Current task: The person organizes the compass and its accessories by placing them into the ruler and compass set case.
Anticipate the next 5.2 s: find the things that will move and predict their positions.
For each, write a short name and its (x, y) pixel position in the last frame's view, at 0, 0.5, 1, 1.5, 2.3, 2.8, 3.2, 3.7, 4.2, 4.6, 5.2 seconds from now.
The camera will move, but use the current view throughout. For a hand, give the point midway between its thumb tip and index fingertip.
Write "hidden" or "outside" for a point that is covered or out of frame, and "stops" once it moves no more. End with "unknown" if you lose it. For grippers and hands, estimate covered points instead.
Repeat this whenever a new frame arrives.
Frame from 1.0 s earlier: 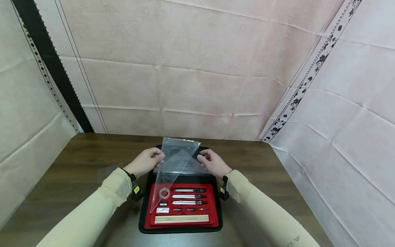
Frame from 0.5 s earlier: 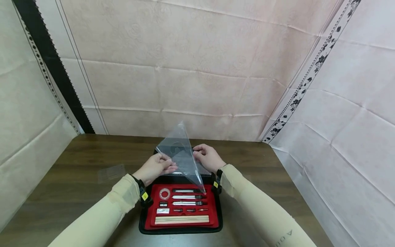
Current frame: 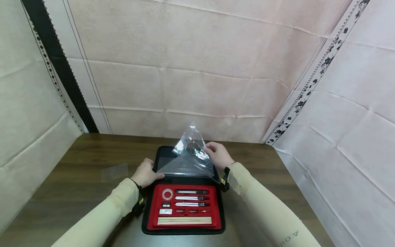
clear triangular set square: (194, 151) (206, 139) (196, 121) (195, 129) (182, 141) (177, 148) (176, 149) (172, 158) (172, 160) stops
right hand: (203, 149) (215, 138) (204, 121) (202, 129) (191, 137) (187, 145) (187, 146) (183, 154) (183, 157) (165, 145) (166, 146)

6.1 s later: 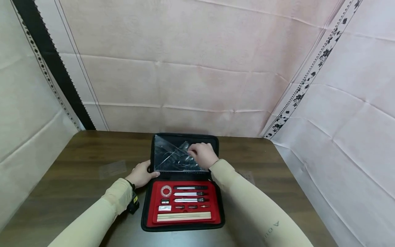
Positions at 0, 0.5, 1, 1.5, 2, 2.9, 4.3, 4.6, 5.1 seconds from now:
perforated metal erasing shield: (249, 178) (249, 178) (249, 178) (249, 178) (249, 178) (242, 173) (206, 143) (203, 147) (201, 149)
right hand: (185, 152) (165, 146) (166, 149) (168, 150) (192, 152) (243, 180) (211, 134) (206, 137) (204, 140)

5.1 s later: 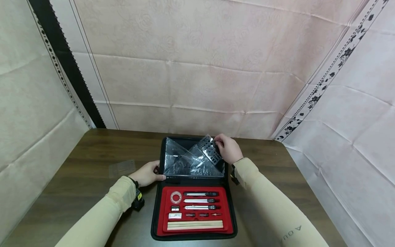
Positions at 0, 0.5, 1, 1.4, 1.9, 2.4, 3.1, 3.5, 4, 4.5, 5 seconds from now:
small dark flat strip: hidden hidden hidden hidden hidden hidden (247, 169) (246, 168) (247, 167) (247, 167) (220, 143)
right hand: (214, 142) (211, 144) (210, 146) (212, 148) (213, 149) (213, 149) (248, 167) (249, 170) (248, 169) (247, 167) (218, 142)

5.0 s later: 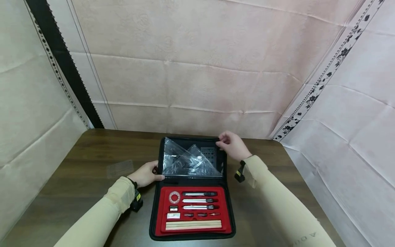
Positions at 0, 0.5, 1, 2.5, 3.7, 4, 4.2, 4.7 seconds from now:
small dark flat strip: (218, 143) (190, 138) (186, 143) (212, 148) hidden hidden hidden hidden
left hand: (164, 173) (165, 172) (165, 173) (164, 173) (164, 173) (164, 173) (164, 174) (128, 169)
right hand: (217, 142) (188, 138) (183, 145) (209, 147) (205, 155) (218, 147) (223, 151) (223, 155)

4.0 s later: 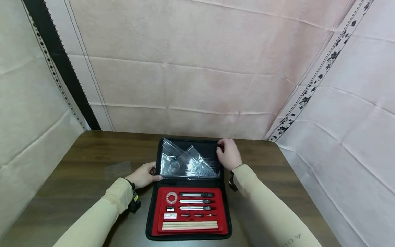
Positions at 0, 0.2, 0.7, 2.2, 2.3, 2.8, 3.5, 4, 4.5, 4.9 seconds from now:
clear rectangular plastic template: (118, 170) (118, 170) (123, 168) (157, 142) (172, 138) (183, 145) (189, 150) (190, 152) (191, 155) (193, 156)
left hand: (161, 174) (161, 175) (126, 170) (149, 141) (161, 136) (180, 134) (181, 144) (189, 148) (186, 145) (189, 146)
right hand: (215, 147) (220, 151) stops

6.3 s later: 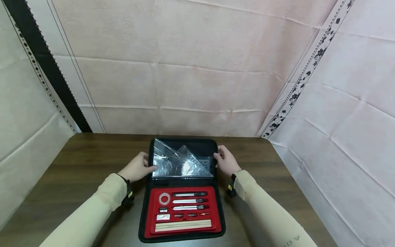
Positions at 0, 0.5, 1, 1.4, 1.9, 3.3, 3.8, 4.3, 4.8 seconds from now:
left hand: (151, 162) (153, 171) (144, 170) (148, 170) (149, 172) (150, 171) (157, 175) stops
right hand: (213, 152) (214, 165) (213, 169) (216, 177) (212, 171) (207, 162) (209, 164) (213, 169) (210, 168)

